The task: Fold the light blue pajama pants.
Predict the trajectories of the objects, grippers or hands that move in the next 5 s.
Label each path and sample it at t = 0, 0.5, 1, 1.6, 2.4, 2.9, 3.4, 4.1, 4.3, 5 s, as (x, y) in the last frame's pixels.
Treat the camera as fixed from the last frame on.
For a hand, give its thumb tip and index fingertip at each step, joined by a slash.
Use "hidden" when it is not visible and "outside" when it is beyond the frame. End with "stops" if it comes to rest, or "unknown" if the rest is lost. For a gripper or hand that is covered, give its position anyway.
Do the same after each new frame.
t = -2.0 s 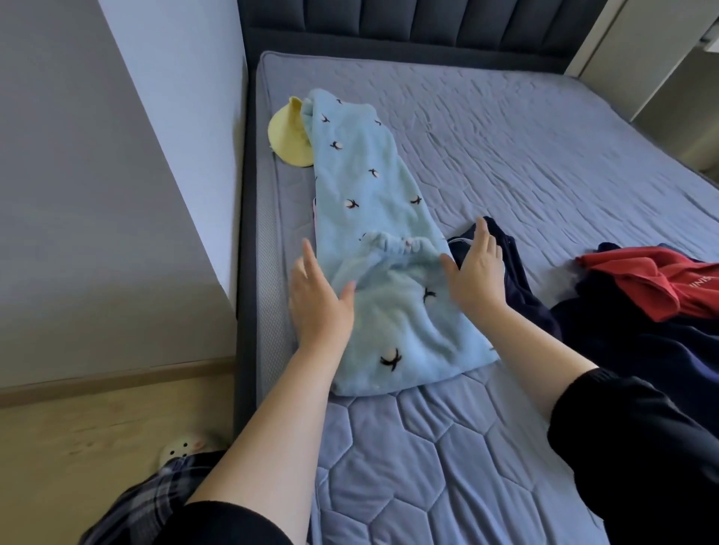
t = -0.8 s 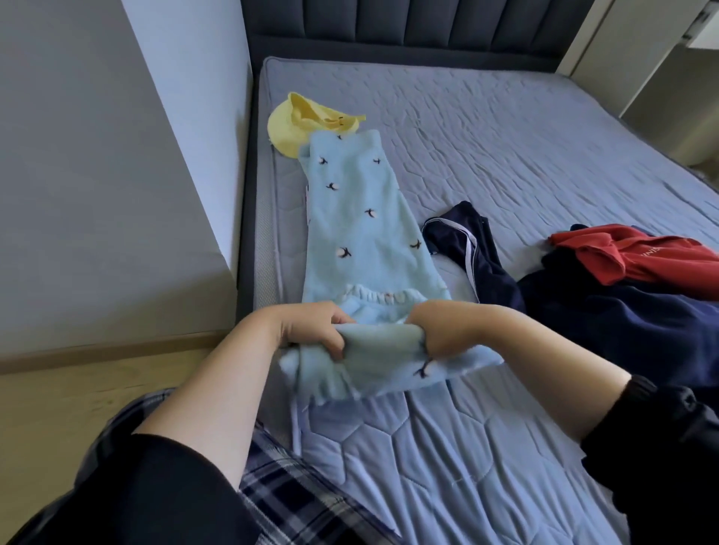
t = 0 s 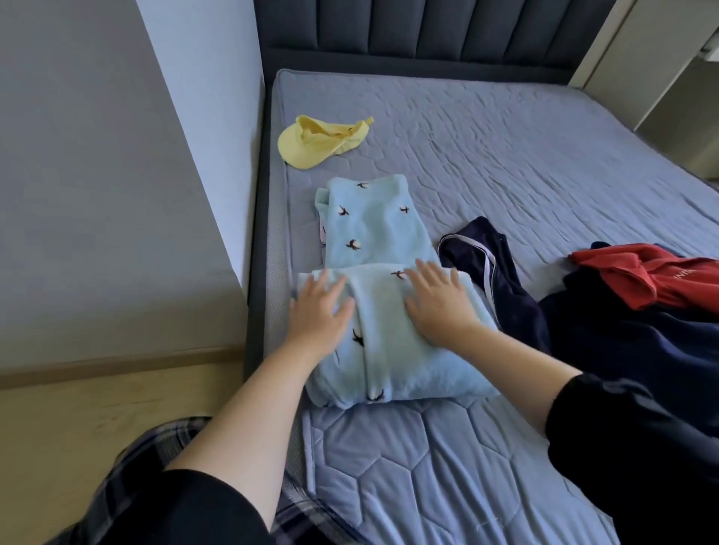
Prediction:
light blue pajama pants: (382, 301) (391, 305) (386, 297) (389, 297) (392, 296) (419, 387) (401, 352) (392, 351) (394, 346) (395, 343)
left hand: (347, 294)/(341, 268) (352, 312)/(344, 293) (345, 315)/(328, 345) (320, 352)/(312, 350) (394, 384)/(379, 332) (371, 350)/(383, 378) (277, 283)/(280, 282) (344, 313)/(339, 326) (357, 321)/(358, 326) (359, 307)/(364, 314)
right hand: (409, 294)/(408, 267) (402, 415)/(391, 347) (389, 379)/(394, 316) (434, 376)/(422, 335) (425, 370)/(410, 341) (503, 386)/(465, 381) (419, 257)/(417, 235) (418, 305)/(423, 281) (375, 345)/(395, 338) (414, 349)/(421, 361)

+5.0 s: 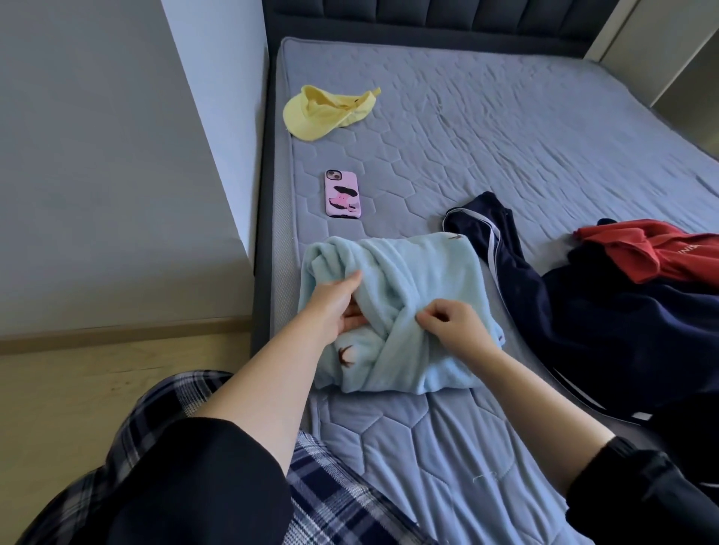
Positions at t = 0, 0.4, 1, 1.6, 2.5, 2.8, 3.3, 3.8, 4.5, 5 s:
light blue pajama pants: (399, 309) (402, 314) (400, 314) (391, 322) (388, 324) (393, 322) (392, 322) (352, 267) outside hidden
left hand: (365, 274)/(369, 281) (379, 307)/(383, 305) (360, 311)/(359, 317) (344, 280)/(336, 298) (376, 254)/(379, 236) (369, 294)/(366, 264) (359, 295)/(357, 264) (296, 238)/(285, 209) outside unknown
right hand: (417, 316)/(424, 326) (478, 308)/(496, 327) (499, 307)/(500, 305) (382, 262)/(386, 240) (393, 287)/(396, 258) (429, 290)/(454, 294) (442, 302)/(429, 314) (390, 231)/(396, 249) outside unknown

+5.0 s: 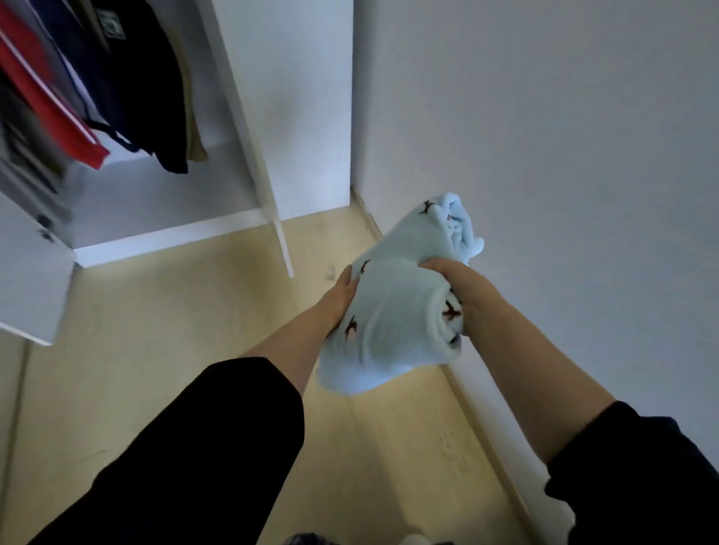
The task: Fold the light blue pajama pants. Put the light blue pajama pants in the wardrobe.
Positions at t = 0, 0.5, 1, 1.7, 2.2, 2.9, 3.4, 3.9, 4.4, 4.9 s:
light blue pajama pants: (395, 301) outside outside outside outside outside outside outside hidden hidden
left hand: (367, 268)/(359, 262) outside outside outside outside outside outside outside outside unknown
right hand: (419, 269)/(422, 271) outside outside outside unknown

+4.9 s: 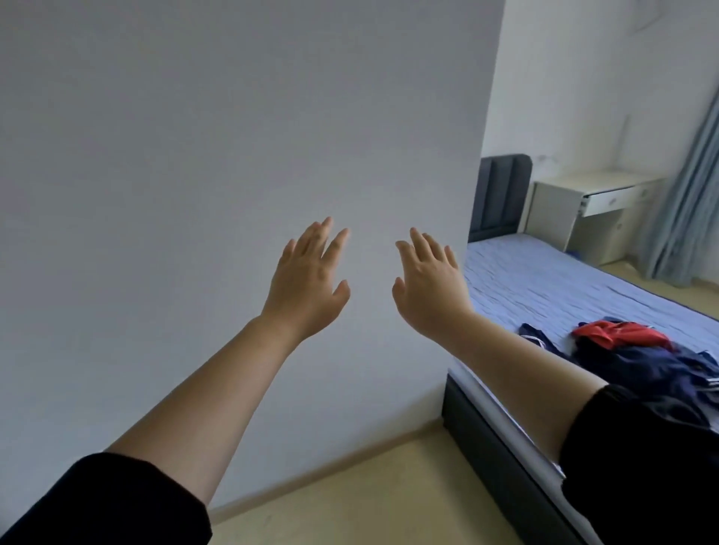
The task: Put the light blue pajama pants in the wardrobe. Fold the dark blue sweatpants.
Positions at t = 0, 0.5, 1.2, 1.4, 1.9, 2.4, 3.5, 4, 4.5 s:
dark blue sweatpants with white stripes: (635, 369) (635, 369) (635, 369) (635, 369) (635, 369) (637, 373) (543, 394) (524, 393) (532, 398)
left hand: (344, 274)/(340, 226) (464, 229)/(466, 201) (509, 283)/(505, 265) (513, 319)/(506, 302) (545, 386)/(534, 369) (555, 426)/(545, 407) (519, 397)/(501, 389) (550, 408)/(538, 392) (570, 416)/(568, 412)
right hand: (399, 274)/(400, 240) (494, 227)/(500, 206) (531, 279)/(529, 268) (531, 317)/(529, 307) (566, 384)/(563, 374) (625, 397)/(615, 382) (559, 392)/(559, 390) (569, 429)/(556, 406) (573, 402)/(574, 407)

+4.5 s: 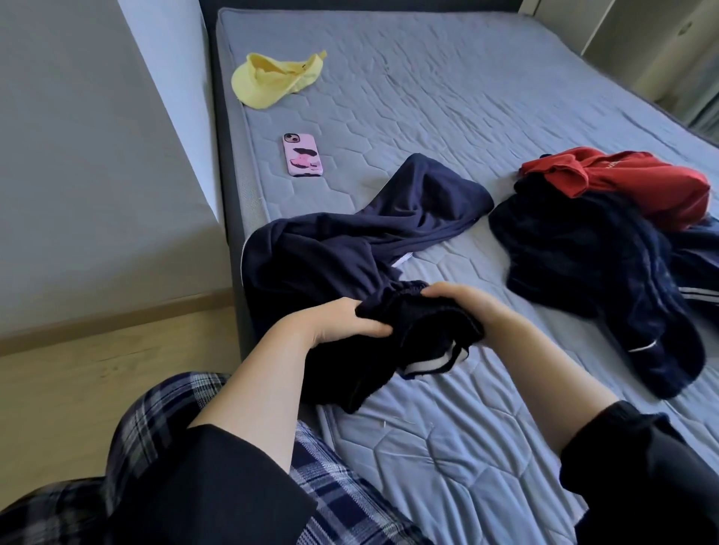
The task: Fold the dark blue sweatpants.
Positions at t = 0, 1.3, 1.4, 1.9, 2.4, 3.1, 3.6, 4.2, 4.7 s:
dark blue sweatpants with white stripes: (354, 275) (78, 202) outside hidden hidden outside outside hidden hidden
left hand: (393, 328)/(393, 318) outside unknown
right hand: (418, 295)/(413, 308) outside unknown

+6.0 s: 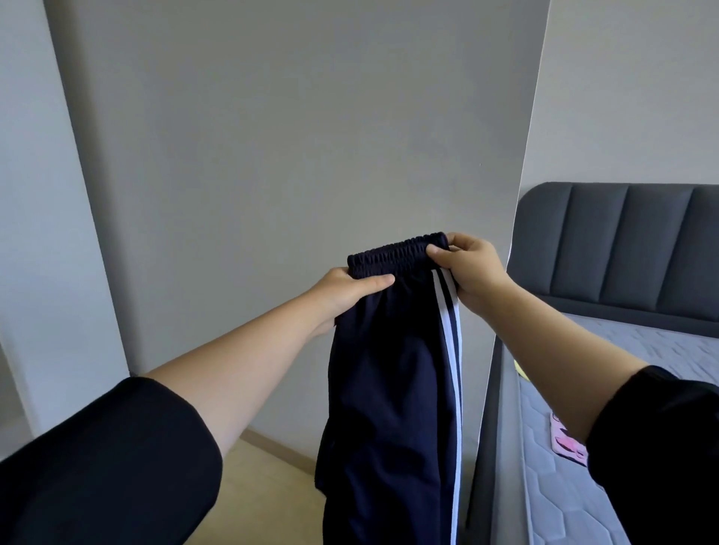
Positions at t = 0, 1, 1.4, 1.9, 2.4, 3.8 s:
dark blue sweatpants with white stripes: (391, 405) outside outside outside outside outside
left hand: (392, 282)/(387, 275) outside outside outside outside outside
right hand: (424, 249)/(428, 248) outside outside outside outside outside

